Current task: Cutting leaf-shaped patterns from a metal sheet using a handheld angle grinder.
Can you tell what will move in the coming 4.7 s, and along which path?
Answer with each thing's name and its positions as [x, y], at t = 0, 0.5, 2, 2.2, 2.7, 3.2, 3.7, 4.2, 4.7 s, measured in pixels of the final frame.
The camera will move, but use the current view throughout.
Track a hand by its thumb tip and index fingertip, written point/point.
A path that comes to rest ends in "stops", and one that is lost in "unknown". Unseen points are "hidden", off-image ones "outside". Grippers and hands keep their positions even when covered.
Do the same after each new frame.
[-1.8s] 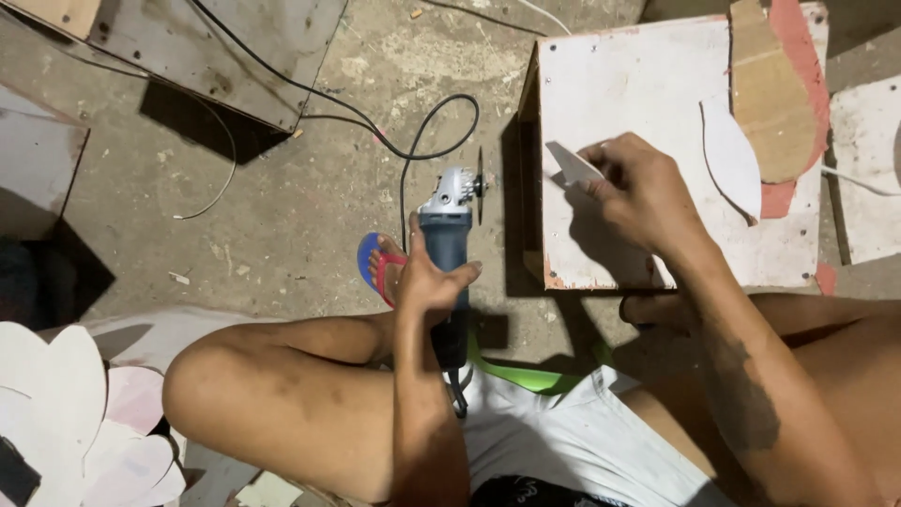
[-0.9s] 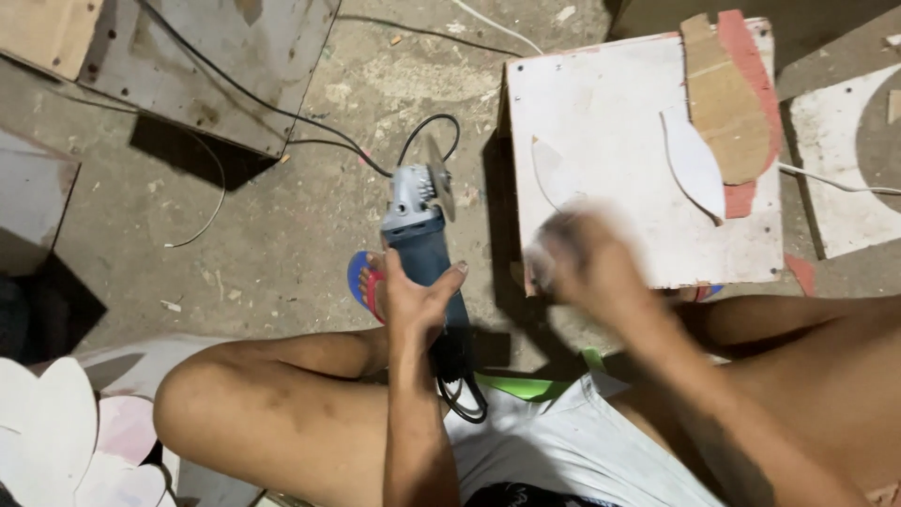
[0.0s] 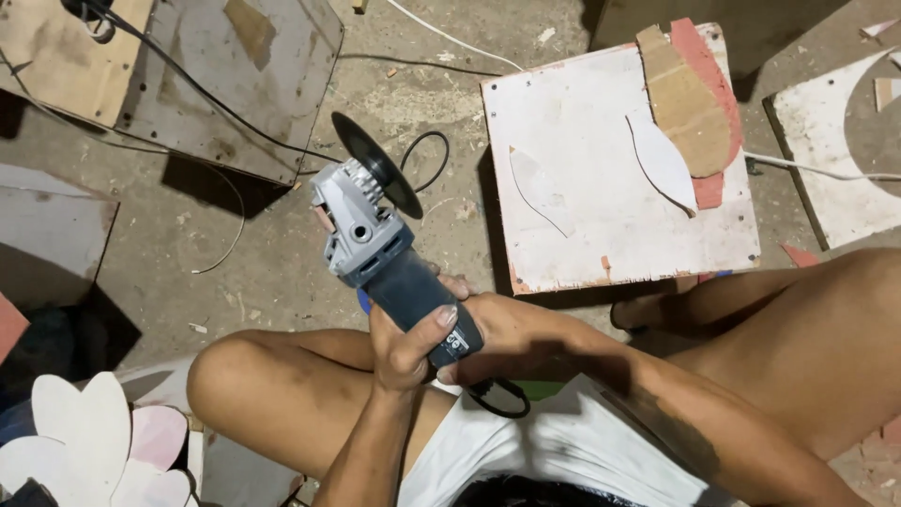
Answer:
blue and silver angle grinder: [390, 270] [394, 259] [419, 249] [420, 246] [428, 252] [429, 256] [392, 243] [455, 251] [419, 250]
white leaf-shaped cutout: [539, 192] [530, 187] [521, 199] [520, 204] [527, 208] [539, 195] [524, 185] [532, 201] [528, 191]
left hand: [455, 310]/[445, 272] [448, 285]/[422, 266] [448, 302]/[412, 276] [452, 297]/[415, 273] [457, 308]/[425, 277] [458, 319]/[428, 283] [433, 291]/[401, 266] [469, 307]/[441, 270] [451, 305]/[417, 276]
right hand: [442, 378]/[449, 357] [535, 220]/[559, 196] [550, 192]/[554, 225] [545, 196]/[552, 236] [550, 195]/[558, 235] [565, 183]/[571, 221] [559, 207]/[560, 198] [555, 211]/[549, 211] [567, 207]/[559, 214]

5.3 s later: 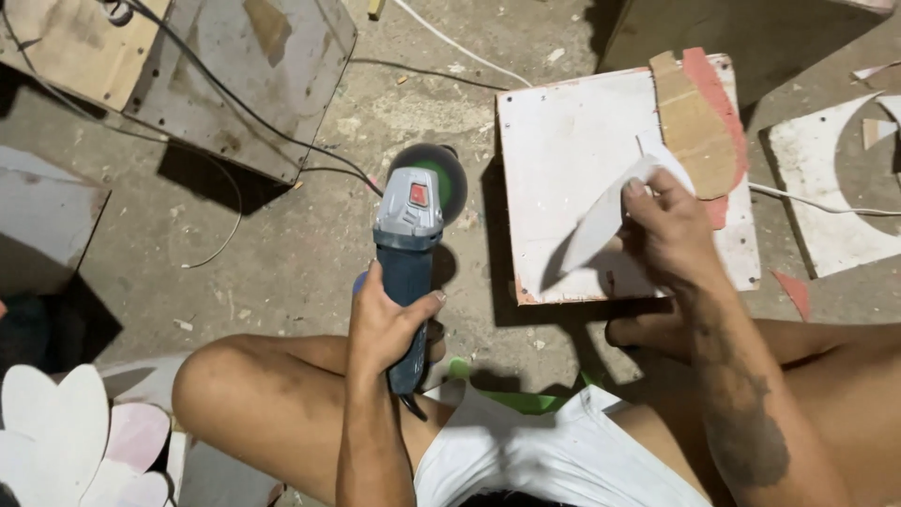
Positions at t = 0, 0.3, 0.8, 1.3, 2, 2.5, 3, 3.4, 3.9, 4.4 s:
blue and silver angle grinder: [407, 251] [425, 253] [464, 257] [441, 257] [431, 253] [426, 251] [444, 258] [470, 270] [424, 251] [414, 255]
white leaf-shaped cutout: [598, 223] [575, 227] [548, 216] [546, 210] [536, 205] [549, 202] [541, 184] [546, 185] [532, 221] [575, 202]
left hand: [441, 299]/[408, 276] [462, 304]/[422, 281] [478, 318]/[447, 286] [467, 314]/[433, 284] [465, 309]/[425, 282] [454, 305]/[419, 277] [466, 312]/[431, 283] [481, 321]/[452, 287] [460, 301]/[422, 276] [447, 299]/[414, 270]
right hand: [617, 184]/[614, 189] [571, 240]/[585, 197] [561, 213]/[566, 203] [563, 227]/[552, 224] [557, 226]/[561, 206] [570, 225]/[571, 213] [570, 211]/[562, 198] [579, 198]/[563, 209] [572, 220]/[559, 232] [552, 218]/[556, 237]

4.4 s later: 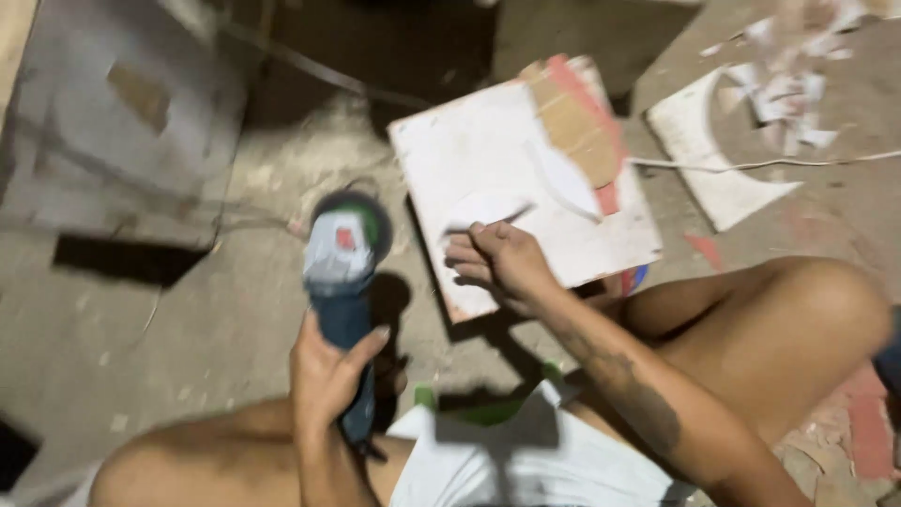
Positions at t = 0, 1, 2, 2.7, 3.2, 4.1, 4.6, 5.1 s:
blue and silver angle grinder: [339, 296] [357, 293] [354, 283] [379, 274] [343, 289] [344, 279] [333, 310] [379, 303]
white leaf-shaped cutout: [486, 211] [496, 160] [485, 189] [463, 257] [622, 44] hidden hidden hidden
left hand: [381, 333]/[345, 310] [401, 333]/[355, 320] [394, 322]/[352, 304] [411, 323]/[375, 298] [390, 309]/[362, 294] [395, 304]/[352, 291] [385, 340]/[366, 317] [394, 365]/[345, 310]
right hand: [468, 231]/[476, 247] [506, 198]/[522, 193] [495, 211]/[489, 223] [487, 255]/[483, 260] [633, 87]/[627, 95] [504, 190]/[489, 181] [400, 406]/[413, 400] [414, 373]/[392, 365]

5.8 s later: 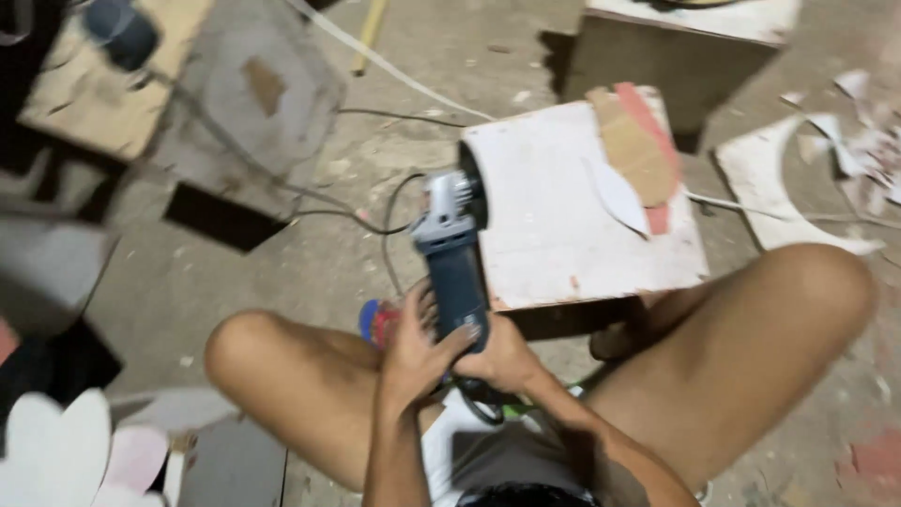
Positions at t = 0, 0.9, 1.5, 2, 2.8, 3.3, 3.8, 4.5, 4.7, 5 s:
blue and silver angle grinder: [452, 261] [397, 265] [418, 283] [405, 291] [410, 288] [423, 286] [422, 287] [437, 289] stops
white leaf-shaped cutout: [618, 197] [618, 197] [603, 182] [524, 213] [495, 216] [491, 207] [494, 207] [471, 217] stops
left hand: [475, 328]/[434, 279] [439, 290]/[428, 282] [460, 301]/[436, 295] [442, 302]/[421, 293] [444, 300]/[422, 295] [451, 301]/[428, 293] [448, 302]/[425, 295] [458, 304]/[431, 294] [464, 306]/[436, 293] [468, 305]/[442, 292]
right hand: [449, 366]/[446, 337] [428, 350]/[460, 324] [607, 206]/[625, 181] [536, 200]/[543, 204] [490, 217]/[509, 218] [477, 229]/[501, 221] [488, 217]/[501, 204] [473, 233]/[474, 203] stops

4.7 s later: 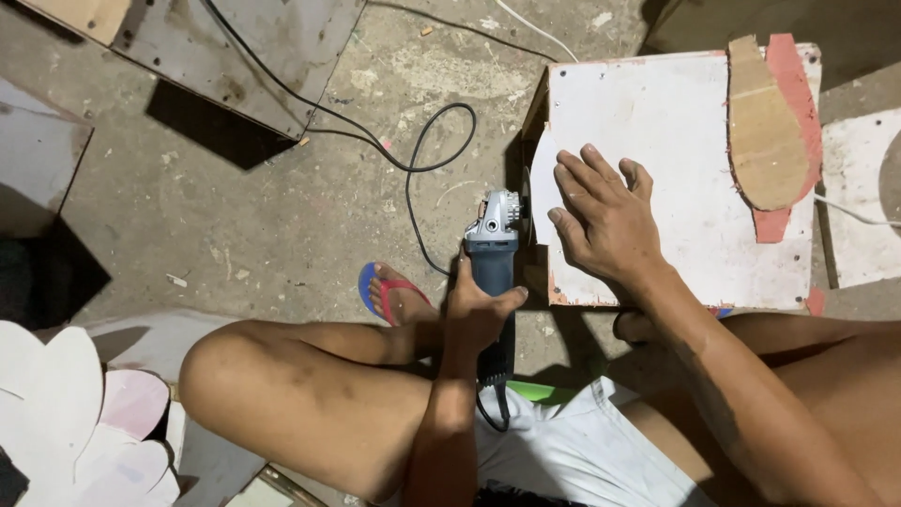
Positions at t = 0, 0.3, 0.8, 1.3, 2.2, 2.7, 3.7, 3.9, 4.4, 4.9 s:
blue and silver angle grinder: [493, 265] [494, 269] [493, 261] [488, 249] [483, 242] [483, 251] [480, 273] [478, 272] [477, 268] [475, 278]
white leaf-shaped cutout: [545, 184] [545, 187] [548, 190] [549, 200] [550, 203] [546, 194] [546, 181] [545, 168] stops
left hand: [519, 292]/[483, 267] [524, 292]/[491, 268] [520, 284]/[487, 260] [523, 275]/[490, 250] [507, 268]/[472, 239] [509, 283]/[475, 254] [512, 304]/[479, 276] [506, 301]/[460, 260] [504, 297]/[454, 250] [503, 309]/[467, 267]
right hand: [548, 210]/[554, 171] [546, 211]/[553, 173] [549, 215]/[550, 177] [562, 225]/[548, 193] [550, 228]/[549, 193] [540, 227]/[555, 183] [535, 208]/[562, 170] [537, 197]/[558, 156] [533, 188]/[557, 154] [541, 183]/[564, 144]

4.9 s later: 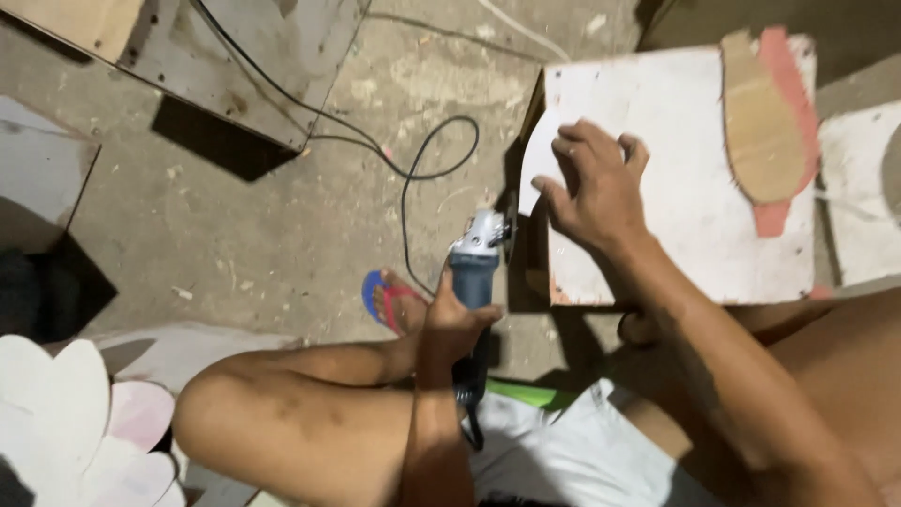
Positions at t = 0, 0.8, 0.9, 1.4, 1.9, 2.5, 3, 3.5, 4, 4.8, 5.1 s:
blue and silver angle grinder: [473, 279] [450, 271] [449, 269] [467, 262] [471, 263] [463, 261] [471, 257] [472, 253] [477, 245] stops
white leaf-shaped cutout: [538, 161] [526, 185] [532, 180] [534, 186] [530, 190] [541, 177] [536, 198] stops
left hand: [501, 308]/[465, 268] [484, 296]/[450, 272] [480, 296]/[444, 269] [496, 295]/[461, 266] [503, 288]/[466, 257] [494, 282]/[458, 251] [496, 283]/[463, 249] [501, 280]/[458, 236] [501, 270]/[456, 227] [495, 269]/[451, 221] [491, 276]/[450, 226]
right hand: [535, 183]/[555, 144] [537, 188]/[513, 166] [539, 176]/[531, 161] [545, 201]/[540, 178] [542, 202]/[542, 187] [520, 192]/[555, 179] [536, 219]/[536, 173] [538, 220]/[526, 175] [538, 231]/[532, 181] stops

